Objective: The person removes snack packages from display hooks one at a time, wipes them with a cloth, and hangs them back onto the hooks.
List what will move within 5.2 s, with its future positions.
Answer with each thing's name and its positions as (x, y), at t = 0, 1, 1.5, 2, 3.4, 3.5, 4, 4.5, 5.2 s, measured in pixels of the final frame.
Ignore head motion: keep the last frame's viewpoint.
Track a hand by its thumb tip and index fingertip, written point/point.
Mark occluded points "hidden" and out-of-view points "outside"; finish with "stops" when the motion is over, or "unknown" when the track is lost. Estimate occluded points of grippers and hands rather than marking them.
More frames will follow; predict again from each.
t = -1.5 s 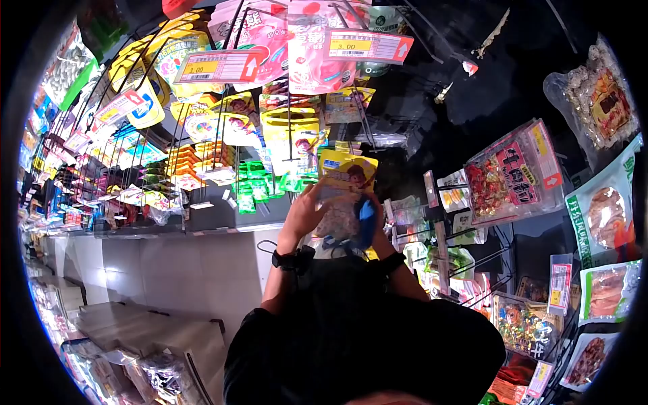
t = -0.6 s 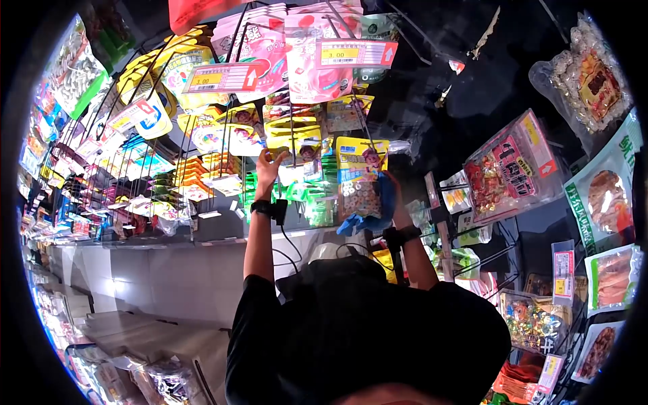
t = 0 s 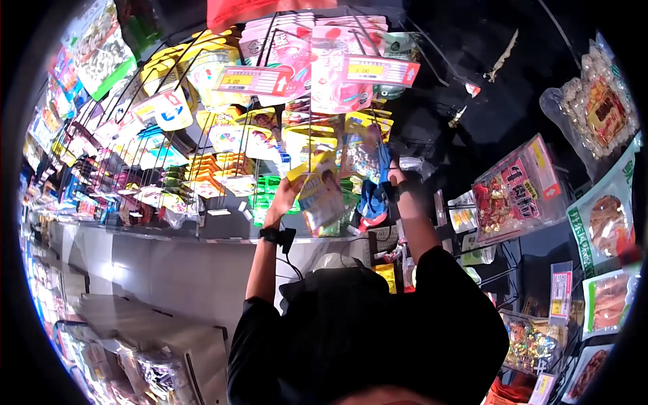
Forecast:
blue cloth: (375, 196) (383, 237) (352, 212) (332, 207) (311, 228) (313, 230) (352, 204) (312, 207) (318, 205)
yellow candy bag: (364, 145) (362, 130) stops
yellow candy bag: (319, 192) (371, 198) (327, 217) (313, 223) (270, 194) (278, 181) (298, 188) (291, 176) (285, 199)
left hand: (303, 181)/(307, 174) (377, 220)/(375, 189) (329, 210)/(317, 174) (296, 206)/(330, 193) (312, 217)/(304, 195) (312, 200)/(296, 179) (308, 220)/(292, 186) (275, 199)/(312, 180) (284, 211)/(311, 197)
right hand: (391, 142)/(387, 139) (372, 219)/(366, 209) (339, 223)/(328, 198) (334, 214)/(318, 188) (303, 232)/(296, 200) (308, 226)/(303, 195) (353, 172)/(345, 165) (297, 202)/(298, 169) (298, 214)/(287, 181)

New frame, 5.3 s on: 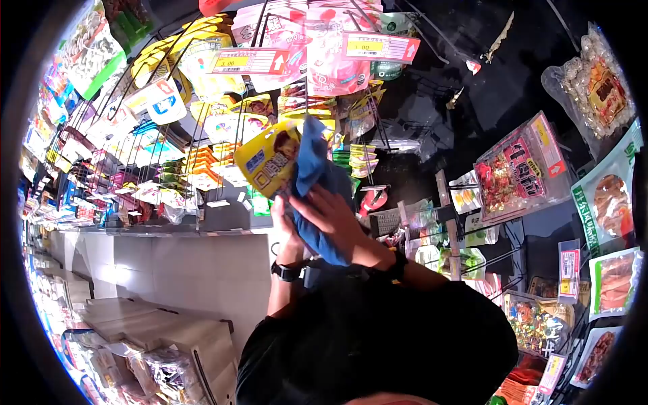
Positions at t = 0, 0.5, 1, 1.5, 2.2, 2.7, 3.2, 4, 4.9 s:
blue cloth: (318, 187) (365, 231) (393, 223) (392, 219) (372, 172) (390, 201) (373, 206) (325, 175) (316, 173)
yellow candy bag: (280, 177) (338, 183) (371, 190) (386, 177) (366, 121) stops
yellow candy bag: (308, 133) (308, 133) (308, 133) (313, 143) (321, 152) (310, 174) (382, 132) (313, 158) (294, 152)
left hand: (270, 196)/(291, 175) (313, 186)/(321, 185) (295, 176)/(301, 177) (302, 140)/(285, 132) (304, 160)/(302, 161) (270, 180)/(271, 198) (341, 184)/(349, 170) (283, 165)/(303, 145) (295, 179)/(309, 163)
right hand: (311, 222)/(294, 197) (365, 212)/(364, 191) (394, 202)/(386, 196) (408, 197)/(402, 189) (382, 138)/(380, 134) (417, 183)/(403, 177) (359, 179)/(367, 149) (314, 191)/(305, 157) (303, 188)/(298, 144)

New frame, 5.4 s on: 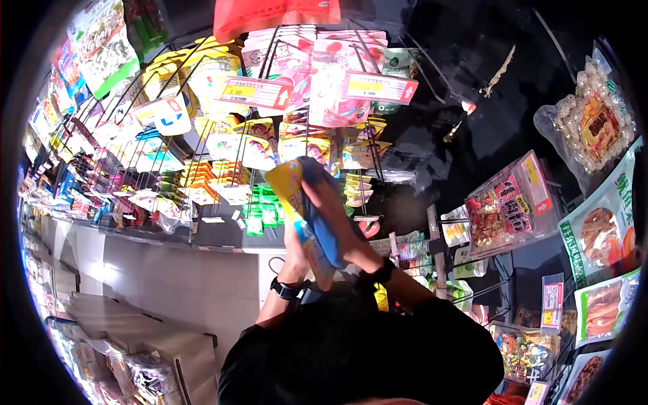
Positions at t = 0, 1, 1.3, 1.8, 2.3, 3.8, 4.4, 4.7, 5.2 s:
blue cloth: (322, 215) (350, 232) (350, 214) (322, 211) (324, 213) (391, 208) (385, 195) (371, 201) (377, 208)
yellow candy bag: (302, 218) (331, 196) (339, 188) (304, 185) (289, 186) (380, 195) (374, 173) (361, 167) (358, 164)
yellow candy bag: (305, 148) (305, 148) (305, 148) (305, 148) (305, 148) (305, 148) (320, 154) (317, 183) (299, 219)
left hand: (291, 216)/(306, 207) (320, 209)/(303, 183) (338, 218)/(329, 189) (296, 207)/(309, 187) (281, 212)/(310, 197) (299, 169)/(284, 159) (300, 167)/(294, 165) (289, 179)/(290, 176) (281, 214)/(288, 211)
right hand: (308, 216)/(304, 183) (359, 200)/(367, 188) (348, 206)/(353, 185) (308, 213)/(311, 182) (303, 243)/(296, 212) (394, 188)/(398, 184) (391, 165)/(391, 165) (383, 155)/(385, 156) (396, 195)/(387, 195)

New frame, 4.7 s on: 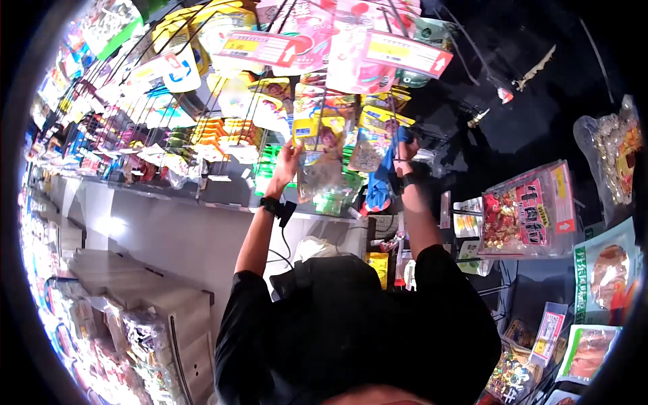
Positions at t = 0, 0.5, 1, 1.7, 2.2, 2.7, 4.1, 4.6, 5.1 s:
blue cloth: (385, 176) (390, 185) (354, 217) (310, 200) (302, 195) (314, 210) (328, 190) (326, 195) (350, 223)
yellow candy bag: (320, 155) (302, 199) (315, 202) (268, 186) (262, 175) (273, 192) (299, 177) (305, 184) (346, 174)
left hand: (300, 143)/(301, 140) (285, 181)/(293, 178) (293, 206)/(306, 181) (275, 184)/(299, 164) (265, 184)/(293, 168) (271, 165)/(248, 134) (321, 174)/(312, 139) (312, 178)/(305, 153) (343, 186)/(348, 174)
right hand: (404, 130)/(405, 131) (412, 174)/(402, 173) (338, 229)/(349, 181) (295, 200)/(297, 158) (287, 220)/(282, 179) (299, 201)/(305, 173) (318, 168)/(326, 131) (314, 173)/(316, 134) (362, 197)/(363, 181)

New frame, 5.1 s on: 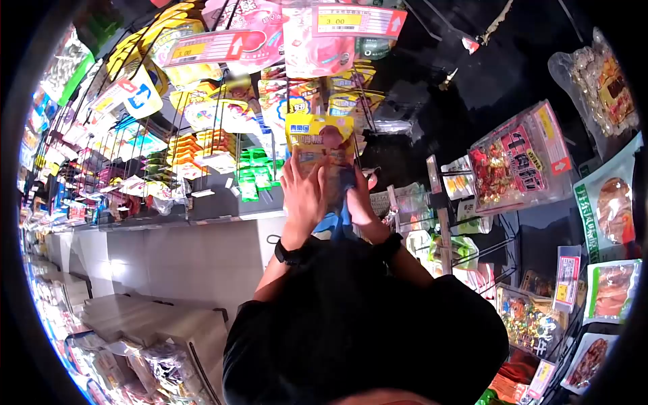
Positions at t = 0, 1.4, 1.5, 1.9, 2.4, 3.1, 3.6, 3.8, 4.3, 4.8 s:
blue cloth: (339, 208) (385, 188) (380, 189) (350, 165) (334, 200) (273, 167) (261, 191) (261, 204) (236, 208) (218, 192)
yellow candy bag: (322, 157) (367, 161) (365, 157) (351, 114) stops
yellow candy bag: hidden (235, 115) (235, 115) (235, 115) (235, 115) (221, 124) (220, 151) (212, 176) (212, 236) (215, 232)
left hand: (323, 171)/(325, 157) (229, 163)/(238, 159) (228, 163)/(237, 159) (227, 148)/(227, 140) (220, 131)/(219, 126) (216, 123)/(216, 121) (209, 144)/(210, 141) (200, 169)/(204, 165) (194, 232)/(204, 229) (202, 227)/(207, 223)
right hand: (345, 178)/(343, 162) (390, 169)/(390, 162) (388, 165)/(389, 158) (372, 128)/(371, 120) (373, 186)/(362, 196) (299, 156)/(284, 152) (274, 179)/(267, 183) (268, 194)/(260, 193) (232, 229)/(249, 212) (230, 201)/(228, 189)

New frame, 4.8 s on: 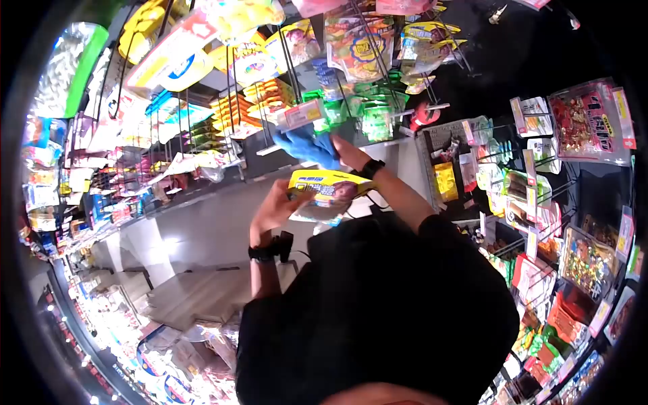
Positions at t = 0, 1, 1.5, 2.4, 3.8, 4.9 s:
blue cloth: (308, 147) (354, 139) (328, 195) (468, 155) (488, 133) (493, 175)
yellow candy bag: (326, 194) (280, 251) (283, 238) (450, 163) (434, 130) (398, 149)
left hand: (313, 192)/(315, 186) (259, 269)/(258, 268) (267, 258)/(254, 256) (469, 166)/(442, 109) (416, 158)/(403, 122) (417, 219)/(412, 153)
right hand: (326, 155)/(318, 142) (360, 111)/(351, 116) (314, 171)/(323, 180) (462, 160)/(436, 115) (482, 122)/(482, 118) (477, 198)/(479, 163)

